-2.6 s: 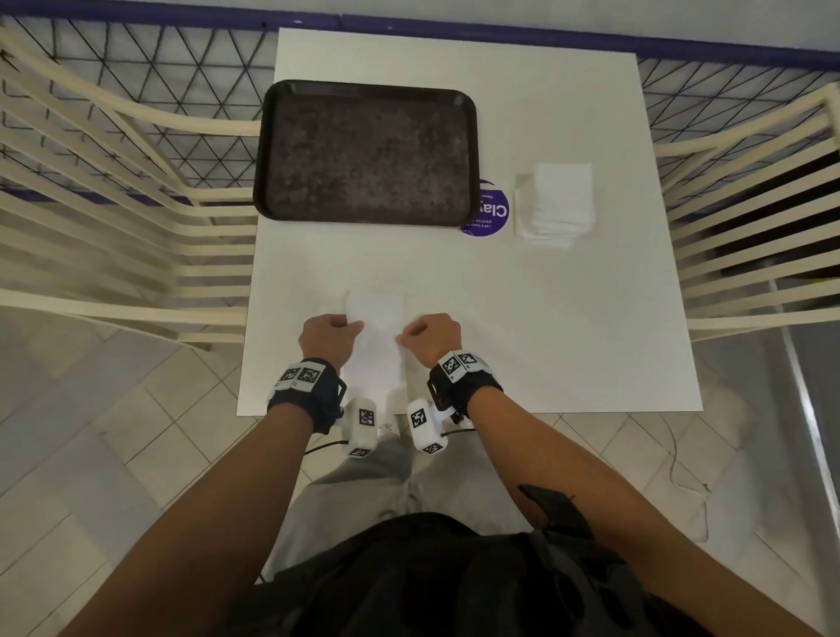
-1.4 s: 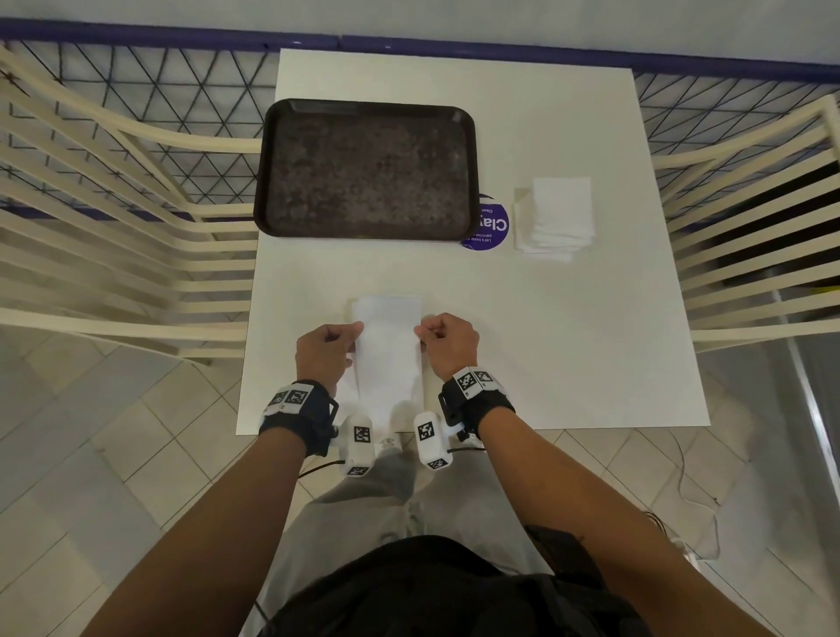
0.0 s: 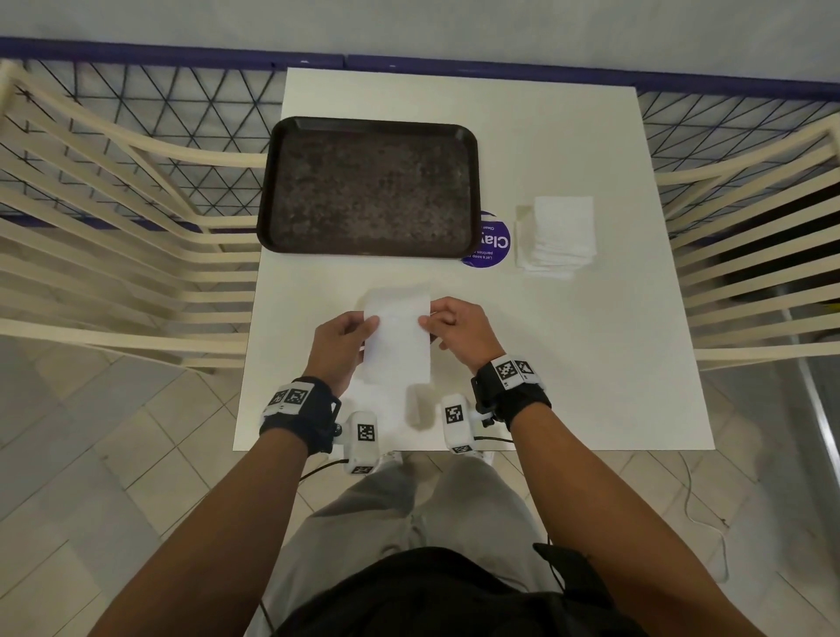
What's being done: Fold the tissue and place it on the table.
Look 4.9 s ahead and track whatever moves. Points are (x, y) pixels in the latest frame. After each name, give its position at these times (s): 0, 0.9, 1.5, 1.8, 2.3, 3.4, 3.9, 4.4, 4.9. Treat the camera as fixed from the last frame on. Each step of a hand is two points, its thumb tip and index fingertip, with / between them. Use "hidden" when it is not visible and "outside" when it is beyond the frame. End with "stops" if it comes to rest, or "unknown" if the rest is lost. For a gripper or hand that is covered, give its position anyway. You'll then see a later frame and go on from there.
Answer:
white tissue: (396, 338) (395, 338) (402, 332) (406, 331) (428, 315) (579, 208) (566, 223) stops
left hand: (375, 322)/(379, 325) (370, 310)/(376, 310) (374, 305)/(385, 307) (371, 301)/(384, 303) (388, 289)/(396, 286) (389, 316)/(399, 313) (346, 364)/(340, 354) (365, 365)/(352, 373) (358, 339)/(355, 342)
right hand: (421, 319)/(426, 314) (419, 312)/(416, 308) (411, 303)/(412, 307) (434, 298)/(431, 298) (451, 310)/(454, 311) (562, 229)/(563, 217) (415, 345)/(413, 337) (398, 372)/(404, 370) (401, 344)/(410, 334)

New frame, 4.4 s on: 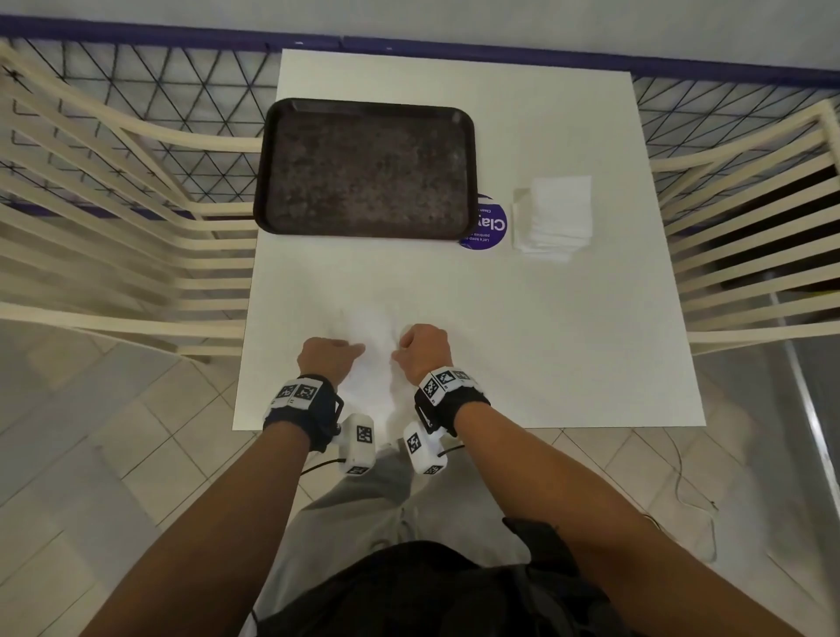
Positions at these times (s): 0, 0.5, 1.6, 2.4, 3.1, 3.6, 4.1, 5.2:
white tissue: (371, 361) (375, 337) (392, 351) (387, 342) (391, 337) (409, 315) (552, 203) (566, 197)
left hand: (364, 345)/(351, 354) (357, 319)/(354, 322) (350, 341)/(374, 328) (371, 302)/(369, 318) (366, 294)/(367, 303) (375, 282)/(373, 288) (407, 309)/(413, 315) (350, 348)/(318, 348)
right hand: (396, 352)/(402, 351) (400, 324)/(409, 315) (426, 319)/(409, 319) (404, 320)/(403, 311) (412, 307)/(411, 309) (427, 310)/(435, 315) (578, 198)/(580, 200) (389, 348)/(403, 340)

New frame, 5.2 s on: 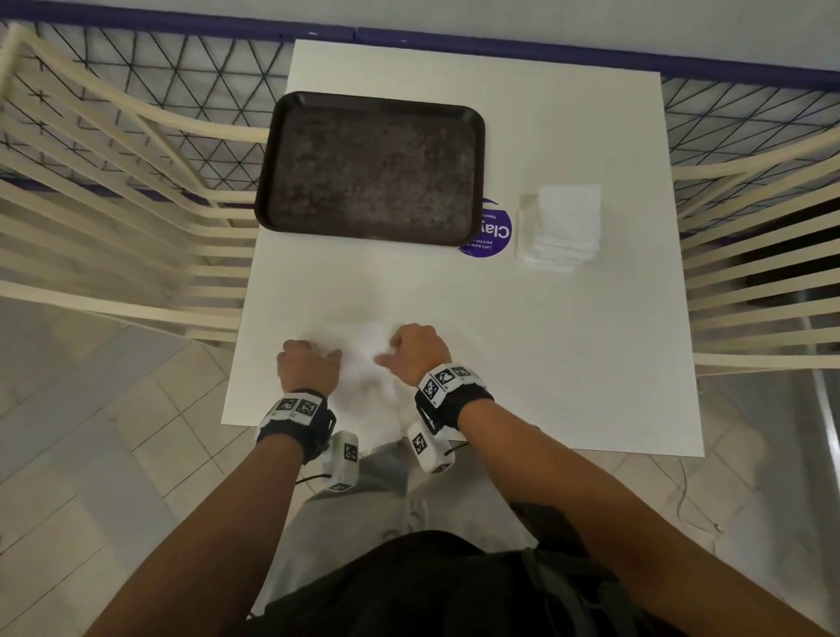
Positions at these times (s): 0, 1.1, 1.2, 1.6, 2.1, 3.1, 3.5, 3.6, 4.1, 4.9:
white tissue: (364, 372) (414, 345) (416, 330) (428, 301) (431, 294) (431, 309) (425, 306) (427, 303) (426, 301) (504, 234)
left hand: (338, 351)/(308, 348) (397, 311)/(385, 303) (406, 317)/(394, 308) (406, 294)/(410, 311) (405, 290)/(409, 283) (410, 284)/(410, 282) (419, 280)/(416, 275) (420, 275)/(417, 272) (404, 262)/(407, 267) (420, 264)/(420, 271)
right hand: (376, 354)/(392, 346) (437, 325)/(446, 333) (443, 315)/(451, 327) (450, 311)/(454, 308) (459, 298)/(463, 289) (453, 289)/(452, 283) (431, 272)/(435, 273) (434, 269)/(436, 272) (449, 265)/(449, 269) (526, 236)/(529, 237)

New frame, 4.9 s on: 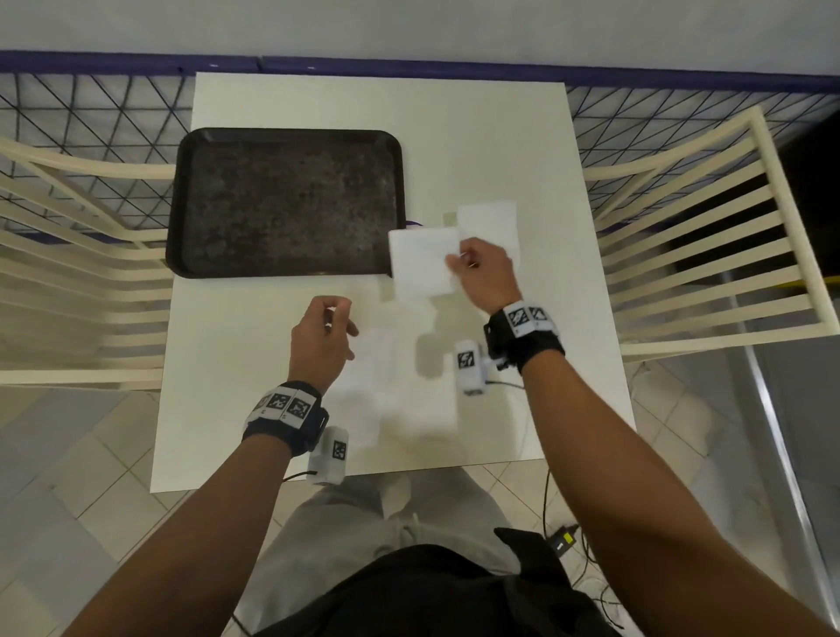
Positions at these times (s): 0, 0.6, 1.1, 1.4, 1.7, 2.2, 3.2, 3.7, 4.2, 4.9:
white tissue: (425, 261) (488, 229) (485, 231) (485, 231) (485, 231) (485, 231) (485, 231) (485, 231) hidden hidden
white tissue: (360, 387) (360, 387) (360, 387) (356, 386) (349, 361) (349, 357) (350, 350) (377, 331) (496, 217) hidden
left hand: (343, 301)/(346, 307) (318, 343)/(325, 342) (343, 366)/(328, 363) (340, 372)/(336, 374) (335, 346)/(325, 340) (343, 335)/(337, 321) (326, 316)/(333, 317) (345, 296)/(351, 296) (402, 279)/(406, 282) (466, 219)/(442, 252)
right hand: (448, 260)/(452, 261) (508, 226)/(522, 217) (385, 343)/(386, 326) (376, 369)/(372, 344) (378, 334)/(394, 309) (374, 331)/(371, 316) (381, 305)/(378, 305) (407, 313)/(408, 310) (513, 221)/(510, 218) (488, 233)/(508, 246)

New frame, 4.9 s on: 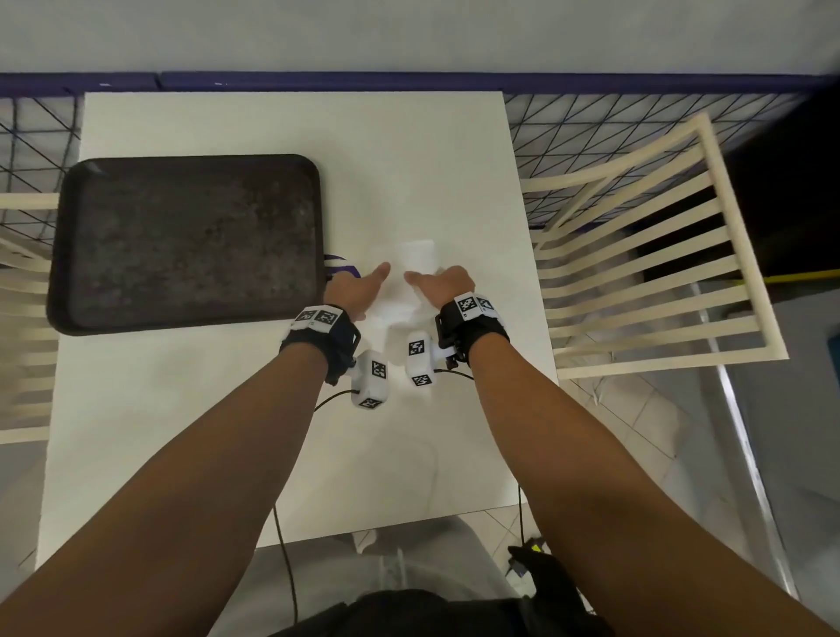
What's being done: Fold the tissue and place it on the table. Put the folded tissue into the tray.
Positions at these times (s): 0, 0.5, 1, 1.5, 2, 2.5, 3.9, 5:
stack of folded white tissues: (400, 281) (403, 297) (409, 309) (342, 323) (189, 336) (91, 335) (223, 274) (236, 276)
stack of folded white tissues: hidden hidden hidden hidden hidden hidden (118, 280) (119, 261)
left hand: (385, 257)/(368, 289) (398, 289)/(381, 300) (408, 302)/(374, 297) (315, 301)/(332, 300) (174, 324)/(191, 314) (74, 324)/(97, 310) (102, 272)/(95, 268) (174, 276)/(71, 239)
right hand: (410, 272)/(439, 281) (413, 290)/(430, 301) (414, 310)/(440, 301) (329, 306)/(371, 269) (158, 337)/(224, 282) (78, 329)/(146, 292) (197, 273)/(226, 272) (206, 274)/(245, 268)

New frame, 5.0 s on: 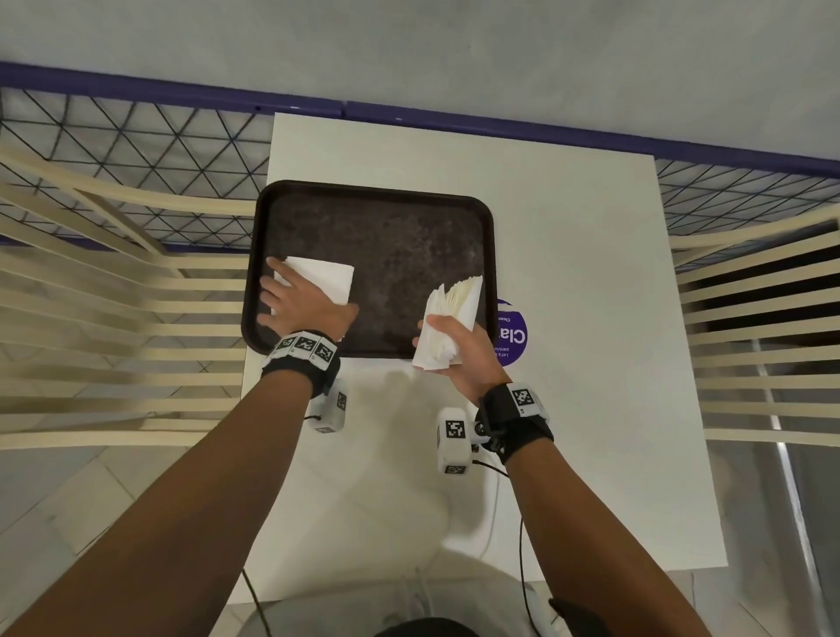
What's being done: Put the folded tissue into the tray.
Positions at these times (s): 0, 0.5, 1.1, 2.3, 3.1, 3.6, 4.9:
stack of folded white tissues: (448, 323) (424, 313) (395, 309) (403, 289) (403, 303) stops
stack of folded white tissues: (316, 290) (309, 298) (309, 298) (309, 298) (309, 298) (309, 298) (306, 307)
left hand: (358, 308)/(273, 263) (426, 280)/(425, 296) (394, 309)/(393, 288) (399, 309)/(382, 262) (390, 300)/(374, 299) (385, 312)/(370, 303) (308, 315)/(284, 311)
right hand: (427, 320)/(437, 311) (397, 317)/(433, 283) (417, 308)/(432, 277) (415, 302)/(431, 270) (422, 297)/(427, 301) (423, 299)/(426, 299) (328, 306)/(351, 291)

